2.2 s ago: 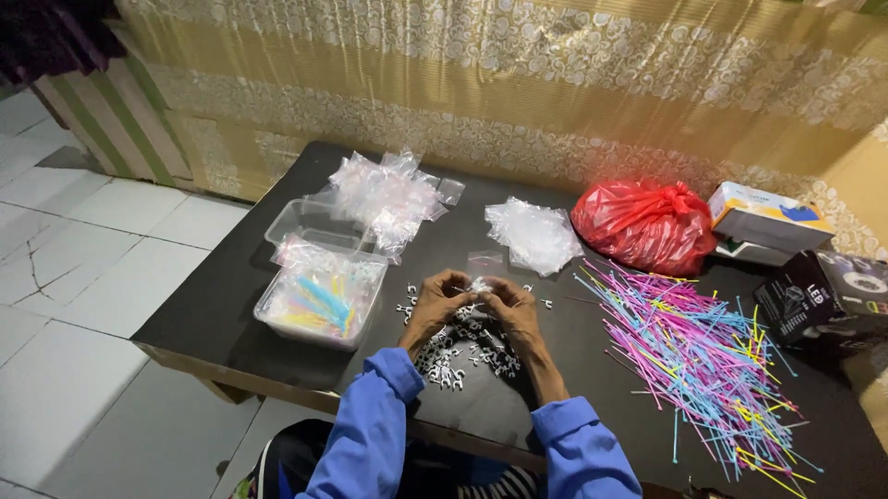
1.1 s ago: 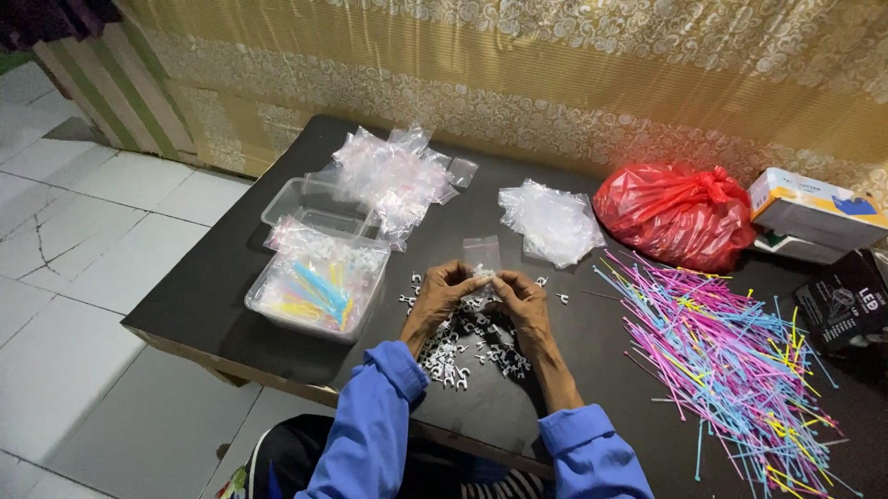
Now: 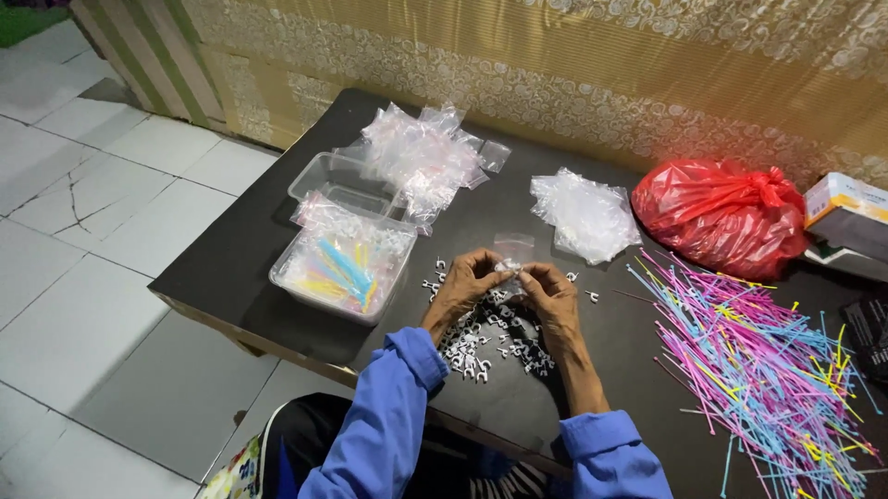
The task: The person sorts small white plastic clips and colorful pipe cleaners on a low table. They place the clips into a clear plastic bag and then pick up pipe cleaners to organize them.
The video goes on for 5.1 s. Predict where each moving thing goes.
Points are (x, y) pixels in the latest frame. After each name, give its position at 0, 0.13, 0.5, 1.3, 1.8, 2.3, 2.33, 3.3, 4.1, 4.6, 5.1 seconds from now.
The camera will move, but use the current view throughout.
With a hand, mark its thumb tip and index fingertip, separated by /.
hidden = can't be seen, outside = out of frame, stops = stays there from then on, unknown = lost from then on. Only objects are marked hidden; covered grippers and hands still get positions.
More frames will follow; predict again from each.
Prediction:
small clear bag of white clips: (511, 259) (512, 260) (514, 261) (507, 266) (500, 264) (469, 255) (465, 253) (384, 230) (387, 228) (390, 231) (393, 235)
left hand: (509, 277)/(505, 268) (508, 275)/(504, 270) (512, 275)/(508, 263) (509, 264)/(502, 257) (505, 257)/(498, 258) (460, 259)/(454, 258) (453, 257)/(444, 255) (365, 233)/(331, 211) (370, 229)/(368, 225) (396, 227)/(393, 223) (528, 287)/(535, 267)
right hand: (520, 273)/(520, 267) (519, 273)/(519, 269) (522, 272)/(523, 266) (512, 286)/(521, 263) (512, 280)/(521, 260) (493, 266)/(498, 249) (487, 263)/(492, 247) (395, 249)/(396, 232) (392, 252)/(396, 227) (429, 252)/(439, 229) (574, 254)/(585, 236)

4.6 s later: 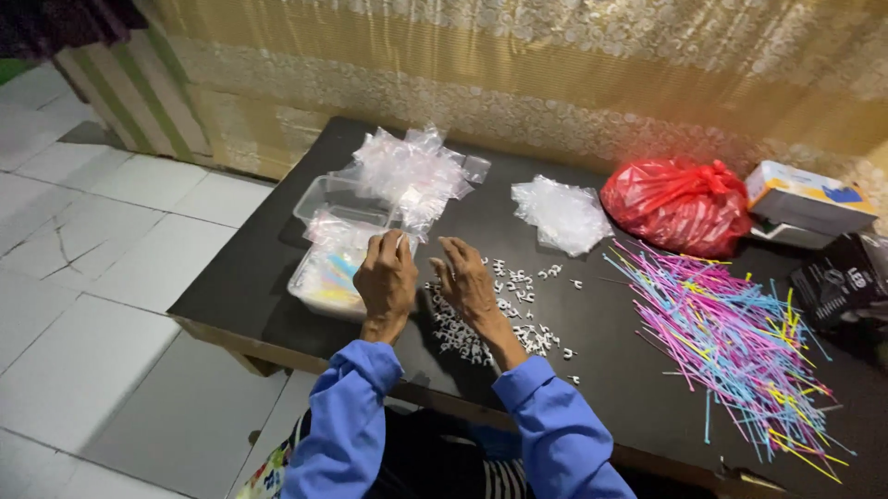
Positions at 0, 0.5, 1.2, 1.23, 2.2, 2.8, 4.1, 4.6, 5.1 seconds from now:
clear plastic bag: hidden hidden hidden hidden (586, 225) (578, 236) (636, 282) (636, 306) (649, 312)
left hand: (403, 239)/(400, 236) (524, 287)/(528, 268) (543, 267)/(549, 258) (542, 266)/(548, 258) (547, 266)/(551, 260) (548, 260)/(549, 251) (627, 284)/(599, 259) (627, 319)/(633, 319) (663, 329)/(650, 309)
right hand: (432, 261)/(439, 240) (561, 254)/(569, 237) (576, 260)/(569, 251) (578, 258)/(571, 250) (606, 249)/(605, 238) (588, 242)/(594, 244) (663, 297)/(673, 301) (670, 315)/(664, 322) (669, 326)/(657, 333)

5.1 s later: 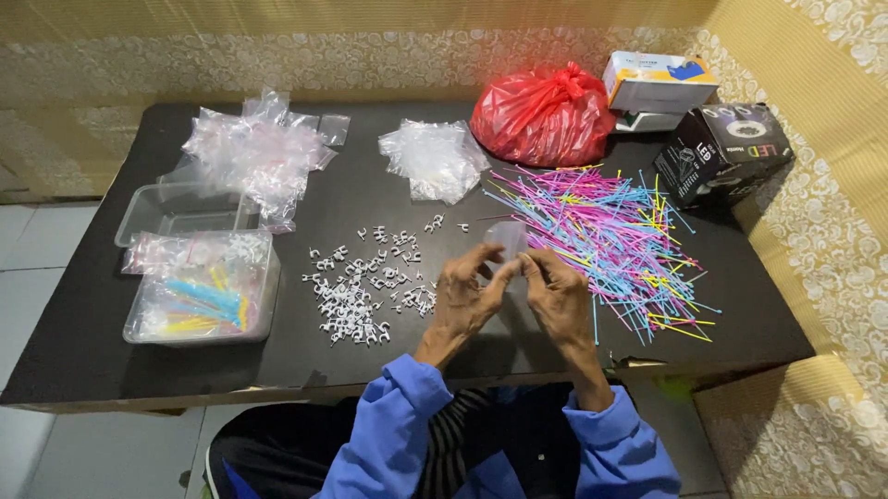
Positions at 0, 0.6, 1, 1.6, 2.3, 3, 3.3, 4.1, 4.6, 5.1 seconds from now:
clear plastic bag: (505, 249) (503, 255) (492, 259) (489, 258) (493, 281) (497, 279) (497, 281) (491, 285) (489, 282) (486, 280)
left hand: (521, 264)/(505, 246) (485, 261)/(488, 264) (480, 265)/(478, 267) (492, 294)/(499, 278) (497, 303)/(493, 299) (491, 296)/(487, 294) (491, 296)/(487, 293) (483, 299)/(483, 298) (482, 296)/(480, 295) (478, 296)/(476, 294)
right hand: (526, 258)/(517, 268) (530, 265)/(530, 251) (501, 289)/(496, 273) (512, 281)/(511, 273) (518, 287)/(512, 283) (573, 270)/(568, 269) (588, 272)/(584, 265) (569, 266)/(563, 264) (580, 259)/(576, 254) (576, 259)/(573, 252)

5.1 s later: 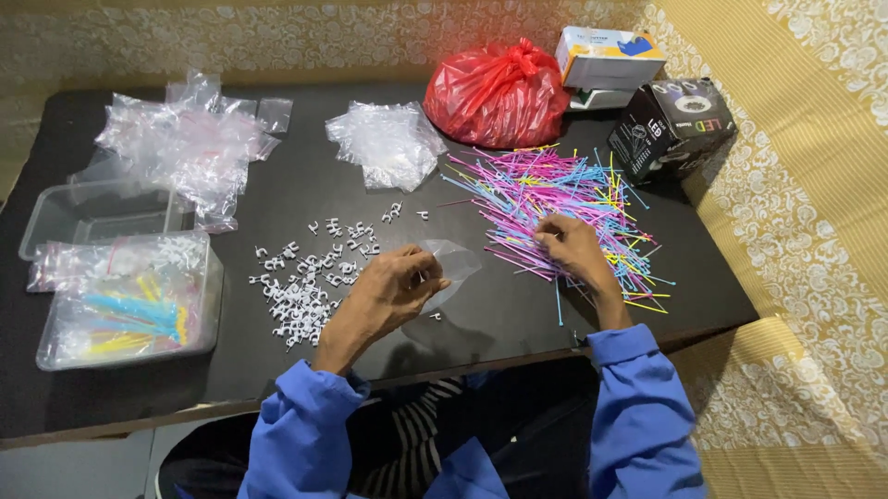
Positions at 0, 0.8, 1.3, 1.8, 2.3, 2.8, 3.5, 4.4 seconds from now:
bunch of pink plastic sticks: hidden (567, 228) (557, 226) (541, 223) (550, 221) (489, 238) (443, 293) (447, 295)
right hand: (538, 239)/(534, 232) (557, 229)/(556, 224) (551, 227)/(547, 223) (535, 228)/(532, 221) (540, 214)/(543, 214) (481, 247)/(485, 235) (478, 265)/(474, 264) (558, 234)/(552, 224)

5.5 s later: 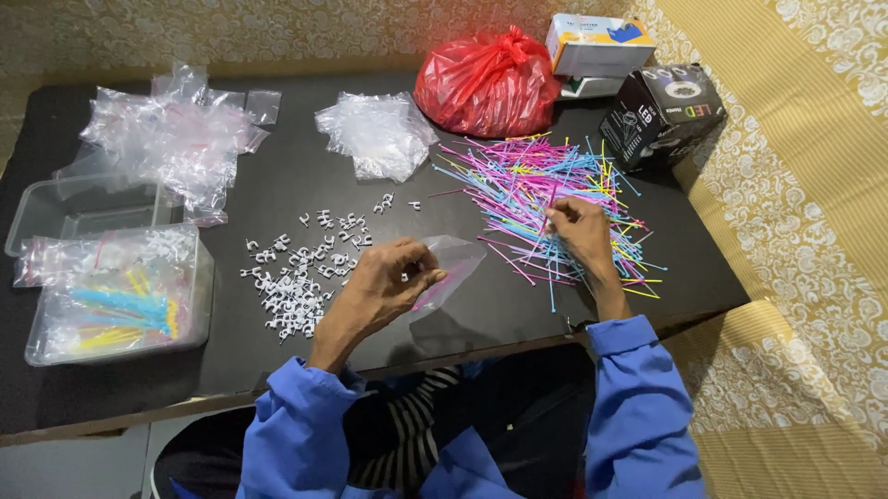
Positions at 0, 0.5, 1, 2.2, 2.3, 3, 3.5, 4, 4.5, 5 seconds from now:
clear plastic bag: (448, 269) (456, 270) (463, 268) (453, 269) (454, 270) (448, 269) (445, 283) (449, 277) (439, 277) (442, 247)
bunch of pink plastic sticks: (437, 286) (443, 289) (448, 286) (438, 290) (438, 291) (437, 291) (439, 307) (442, 295) (434, 296) (435, 265)
bunch of pink plastic sticks: (548, 216) (564, 223) (563, 273) (565, 238) (564, 231) (461, 265) (447, 297) (453, 285) (446, 284) (447, 255)
left hand: (441, 279)/(433, 279) (451, 279)/(442, 280) (454, 275)/(447, 278) (447, 277)/(438, 277) (448, 278)/(439, 278) (450, 275)/(444, 275) (446, 277)/(439, 278) (441, 274)/(433, 276) (432, 277)/(424, 279) (441, 245)/(432, 244)
right hand: (545, 215)/(545, 210) (564, 217)/(568, 202) (565, 287)/(557, 281) (557, 242)/(558, 234) (557, 238)/(564, 220) (474, 253)/(463, 241) (458, 288)/(480, 275) (516, 238)/(510, 228) (510, 247)/(507, 239) (516, 239)/(520, 234)

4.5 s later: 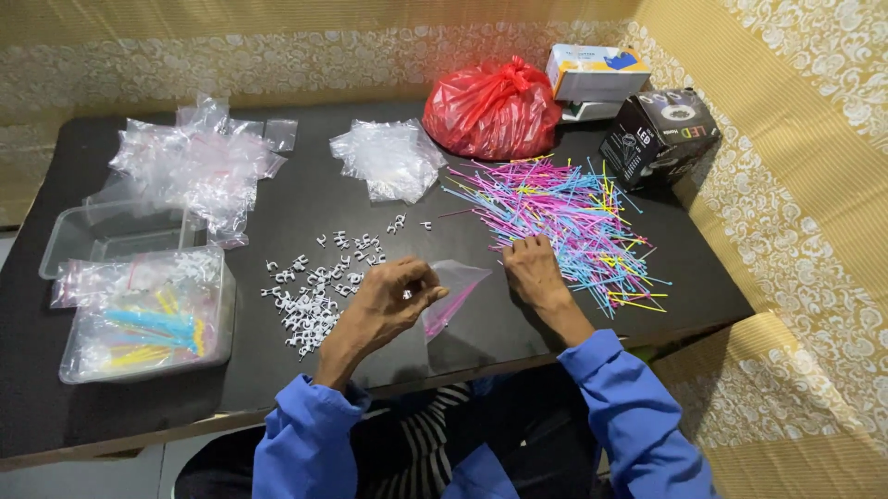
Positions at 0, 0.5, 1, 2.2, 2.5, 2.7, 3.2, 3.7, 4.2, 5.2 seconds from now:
clear plastic bag: (451, 294) (453, 265) (453, 246) (460, 294) (457, 304) (455, 308) (451, 313) (437, 309) (454, 311) (452, 297)
bunch of pink plastic sticks: (447, 312) (448, 283) (448, 262) (456, 312) (452, 323) (450, 327) (448, 333) (433, 329) (450, 328) (447, 316)
bunch of pink plastic sticks: (458, 301) (459, 273) (458, 254) (466, 301) (462, 312) (460, 315) (459, 321) (443, 317) (460, 317) (457, 305)
bunch of thin plastic sticks: hidden hidden hidden hidden (505, 214) (527, 210) (531, 209) (527, 211) (523, 232) (522, 222)
left hand: (444, 294)/(437, 296) (452, 263)/(444, 263) (449, 245)/(442, 245) (452, 292)/(446, 297) (446, 303)/(441, 307) (444, 306)/(438, 310) (442, 312)/(432, 314) (428, 307)/(419, 313) (447, 308)/(438, 312) (447, 295)/(437, 296)
right hand: (515, 265)/(512, 257) (521, 257)/(525, 252) (526, 238)/(524, 230) (501, 228)/(498, 222) (502, 224)/(504, 220) (523, 214)/(522, 206) (527, 215)/(523, 208) (527, 221)/(520, 213) (522, 237)/(517, 234) (522, 220)/(520, 215)

